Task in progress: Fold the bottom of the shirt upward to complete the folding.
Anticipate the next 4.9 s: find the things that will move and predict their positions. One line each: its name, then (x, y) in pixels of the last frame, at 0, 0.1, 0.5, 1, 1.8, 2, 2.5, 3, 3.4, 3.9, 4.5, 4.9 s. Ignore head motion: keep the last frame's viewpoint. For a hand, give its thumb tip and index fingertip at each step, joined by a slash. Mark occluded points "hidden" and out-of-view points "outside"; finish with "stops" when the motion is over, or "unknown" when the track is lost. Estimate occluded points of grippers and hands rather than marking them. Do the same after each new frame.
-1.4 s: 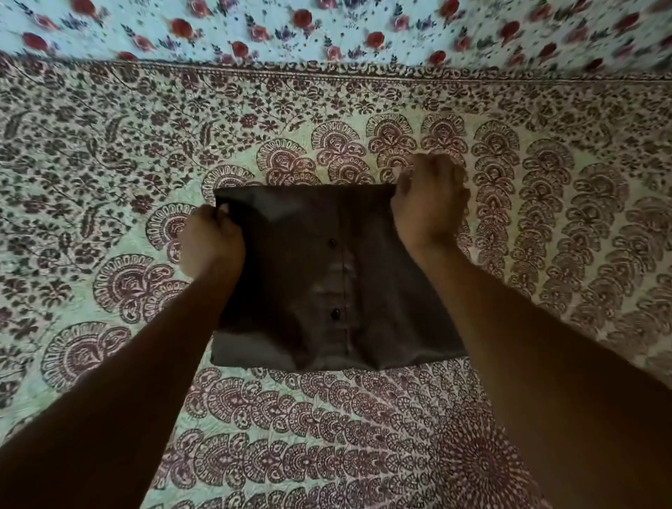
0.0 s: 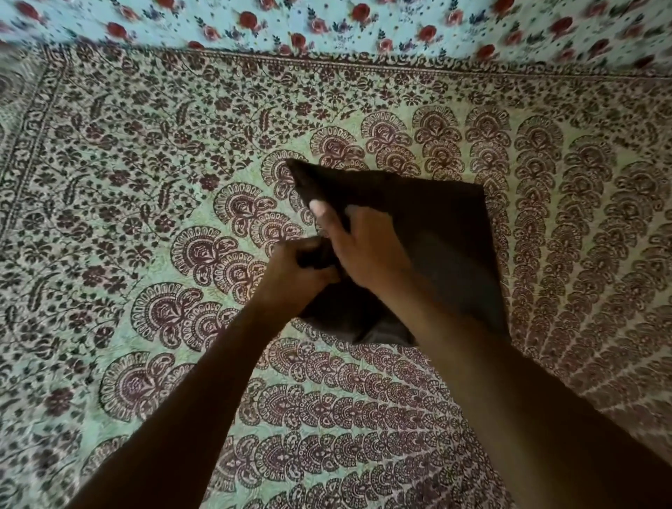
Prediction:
dark brown button-up shirt: (415, 257) (419, 255) (391, 273) outside hidden hidden outside outside outside outside outside outside
left hand: (338, 271)/(342, 254) (350, 285)/(360, 261) (310, 301)/(328, 293) outside/(148, 490) unknown
right hand: (314, 209)/(340, 243) (304, 201)/(339, 226) (352, 222)/(374, 210) unknown

